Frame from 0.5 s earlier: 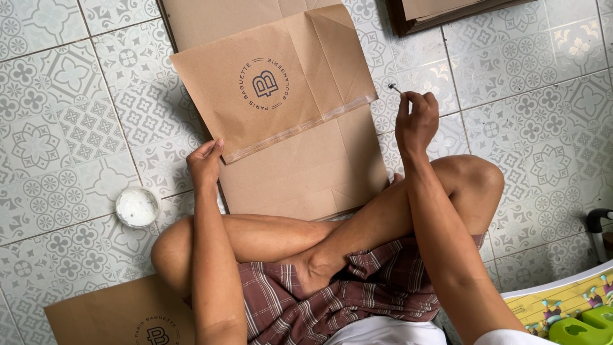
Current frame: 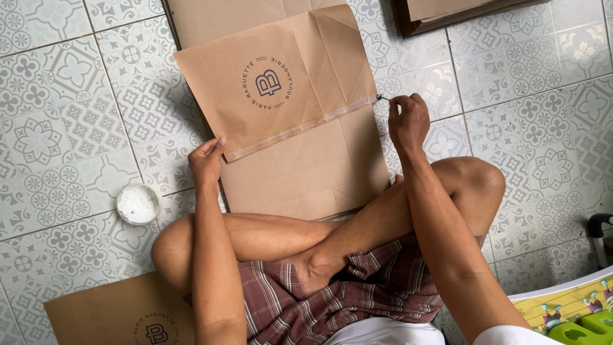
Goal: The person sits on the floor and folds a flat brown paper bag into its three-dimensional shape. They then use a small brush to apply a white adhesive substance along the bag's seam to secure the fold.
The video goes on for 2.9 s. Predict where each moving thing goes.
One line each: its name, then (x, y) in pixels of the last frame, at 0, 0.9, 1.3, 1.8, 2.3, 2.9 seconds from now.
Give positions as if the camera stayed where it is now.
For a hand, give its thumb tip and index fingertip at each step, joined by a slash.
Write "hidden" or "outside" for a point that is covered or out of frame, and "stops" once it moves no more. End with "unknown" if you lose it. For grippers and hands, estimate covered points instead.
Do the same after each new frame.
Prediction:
small glue brush: (384, 98) (327, 118) (328, 114) (324, 118) (317, 120) (369, 105)
right hand: (393, 102)/(393, 105) (336, 122)/(335, 125) (336, 117)/(335, 121) (331, 121)/(332, 124) (327, 123)/(327, 125) (382, 106)/(382, 107)

